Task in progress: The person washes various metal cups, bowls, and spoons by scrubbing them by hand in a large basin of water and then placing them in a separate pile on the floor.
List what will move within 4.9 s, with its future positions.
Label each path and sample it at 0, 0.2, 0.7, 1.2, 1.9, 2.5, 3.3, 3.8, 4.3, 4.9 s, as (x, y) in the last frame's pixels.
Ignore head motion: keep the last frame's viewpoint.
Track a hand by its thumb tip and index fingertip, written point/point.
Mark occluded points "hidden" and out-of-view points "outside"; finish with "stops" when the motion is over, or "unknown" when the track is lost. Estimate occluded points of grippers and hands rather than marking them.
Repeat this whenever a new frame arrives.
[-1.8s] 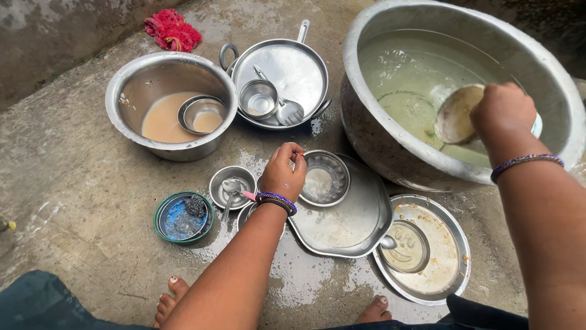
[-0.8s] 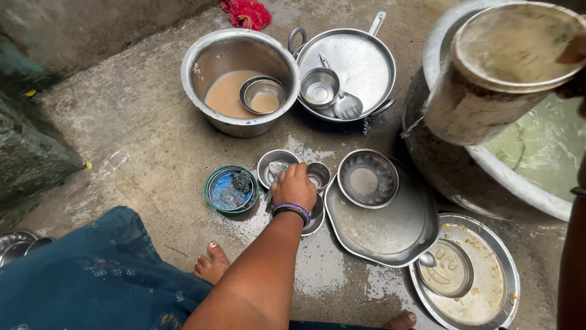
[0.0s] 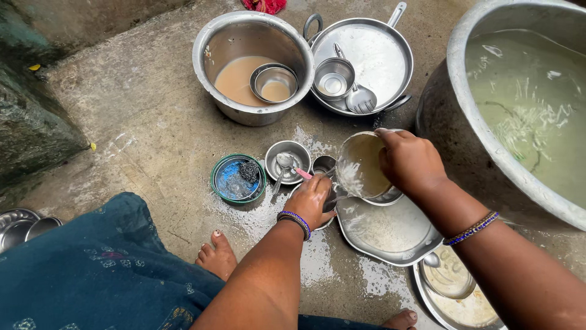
white plastic mug: (366, 167) (368, 156) (374, 142) (376, 149) (346, 137) (315, 142) (323, 136) (347, 113) (347, 105) (361, 106)
steel tumbler: (329, 196) (330, 192) (330, 187) (330, 181) (324, 197) (323, 202) (340, 172) (357, 162) (366, 162) (367, 162)
left hand: (334, 216)/(328, 180) (334, 214)/(325, 174) (346, 179)/(323, 147) (341, 198)/(326, 157) (322, 115)/(321, 121) (292, 122)/(296, 108) (298, 120)/(304, 103) (328, 94)/(336, 78) (345, 84)/(358, 71) (361, 94)/(379, 78)
right hand: (387, 149)/(379, 132) (392, 139)/(385, 121) (406, 126)/(401, 113) (403, 132)/(396, 119) (377, 123)/(372, 111) (328, 232)/(325, 189) (339, 182)/(352, 156) (379, 145)/(348, 150) (382, 143)/(354, 150) (353, 174)/(377, 151)

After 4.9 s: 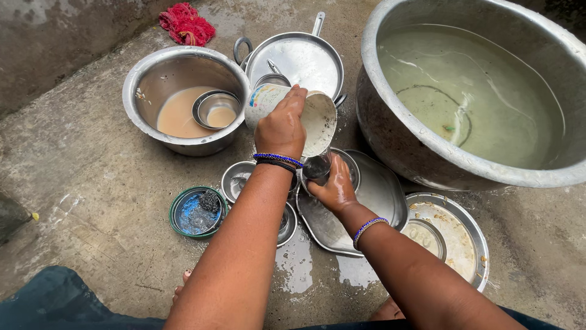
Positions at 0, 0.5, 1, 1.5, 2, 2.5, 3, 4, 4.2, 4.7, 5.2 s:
white plastic mug: (295, 119) (302, 118) (302, 116) (295, 107) (293, 107) (252, 119) (176, 128) (237, 131) (264, 144) (267, 142) (264, 138)
steel tumbler: (317, 170) (320, 169) (326, 161) (313, 164) (312, 173) (333, 152) (297, 156) (313, 139) (327, 134) (320, 136) (322, 116)
left hand: (292, 109)/(304, 90) (298, 109)/(311, 89) (297, 105)/(311, 85) (296, 105)/(310, 83) (272, 97)/(284, 74) (214, 103)/(225, 83) (137, 126)/(135, 105) (207, 134)/(200, 111) (241, 149)/(236, 130) (253, 151)/(240, 132) (242, 137)/(233, 146)
right hand: (311, 183)/(327, 155) (310, 181)/(326, 156) (346, 145)/(326, 155) (315, 181)/(311, 174) (322, 149)/(319, 163) (340, 127)/(326, 138) (300, 133)/(304, 142) (322, 123)/(333, 135) (337, 120)/(348, 135) (326, 134)/(333, 140) (324, 118)/(332, 121)

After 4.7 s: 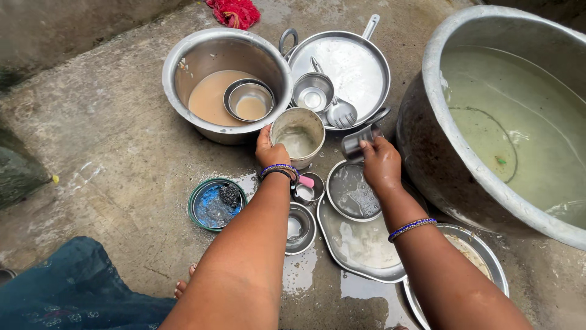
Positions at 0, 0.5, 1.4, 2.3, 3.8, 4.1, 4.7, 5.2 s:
steel tumbler: (358, 144) (365, 125) (399, 140) (373, 148) (367, 109) (375, 115) (373, 149) (372, 125)
left hand: (280, 146)/(271, 123) (272, 129)/(260, 137) (384, 107)/(410, 125) (388, 153)/(393, 146) (400, 121)/(367, 95) (393, 135)/(372, 89) (373, 157)/(386, 127) (388, 151)/(380, 119)
right hand: (362, 142)/(368, 149) (365, 126)/(373, 130) (483, 153)/(466, 157) (362, 112)/(378, 133) (391, 96)/(365, 101) (401, 98)/(370, 106) (349, 178)/(349, 174) (375, 126)/(377, 137)

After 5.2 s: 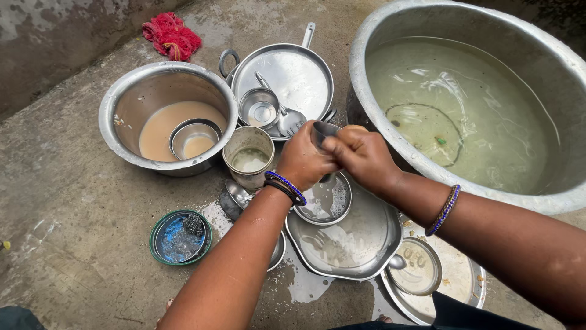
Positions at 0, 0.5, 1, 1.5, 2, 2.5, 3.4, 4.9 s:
steel tumbler: (324, 138) (358, 136) (339, 146) (339, 149) (341, 136) (349, 141) (336, 135) (338, 120)
left hand: (345, 160)/(333, 130) (325, 122)/(362, 138) (331, 117)/(342, 126) (315, 105)/(334, 109) (359, 129)/(314, 128) (346, 125)/(349, 108) (359, 125)/(319, 123) (326, 117)/(346, 127)
right hand: (325, 139)/(332, 148) (447, 127)/(431, 139) (347, 154)/(338, 125) (338, 153)/(329, 163) (333, 170)/(358, 125) (361, 133)/(337, 159) (331, 172)/(352, 132) (342, 160)/(348, 117)

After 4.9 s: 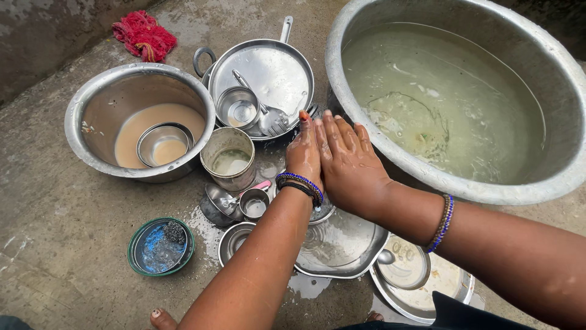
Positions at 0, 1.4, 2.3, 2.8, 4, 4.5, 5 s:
steel tumbler: (316, 117) (420, 116) (419, 107) (433, 105) (368, 98) (164, 183) outside
left hand: (304, 116)/(326, 124) (331, 127)/(336, 122) (329, 126)/(328, 124) (325, 129)/(332, 133) (325, 85)/(320, 107) (146, 190)/(151, 193) outside
right hand: (323, 158)/(325, 114) (419, 102)/(436, 108) (434, 111)/(427, 111) (437, 82)/(446, 83) (362, 109)/(392, 34) (172, 225)/(141, 141) (133, 267)/(101, 223)

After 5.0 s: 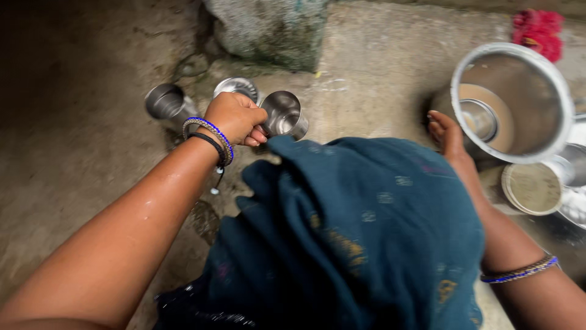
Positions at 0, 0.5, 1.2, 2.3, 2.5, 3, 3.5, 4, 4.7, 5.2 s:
steel tumbler: (283, 116) (221, 136) (230, 162) hidden hidden hidden hidden hidden hidden hidden
steel tumbler: (476, 242) (476, 242) (476, 242) (476, 242) (476, 242) hidden hidden hidden outside outside
left hand: (264, 114)/(262, 120) (207, 140)/(209, 149) (221, 166)/(225, 171) (393, 130)/(409, 105) (449, 145)/(471, 129) (556, 275)/(559, 269) (463, 258)/(478, 259) (468, 245)/(460, 235) outside outside
right hand: (411, 148)/(432, 107) (424, 123)/(421, 119) (378, 132)/(390, 108) (443, 130)/(450, 90) (512, 150)/(522, 110) outside outside outside outside outside

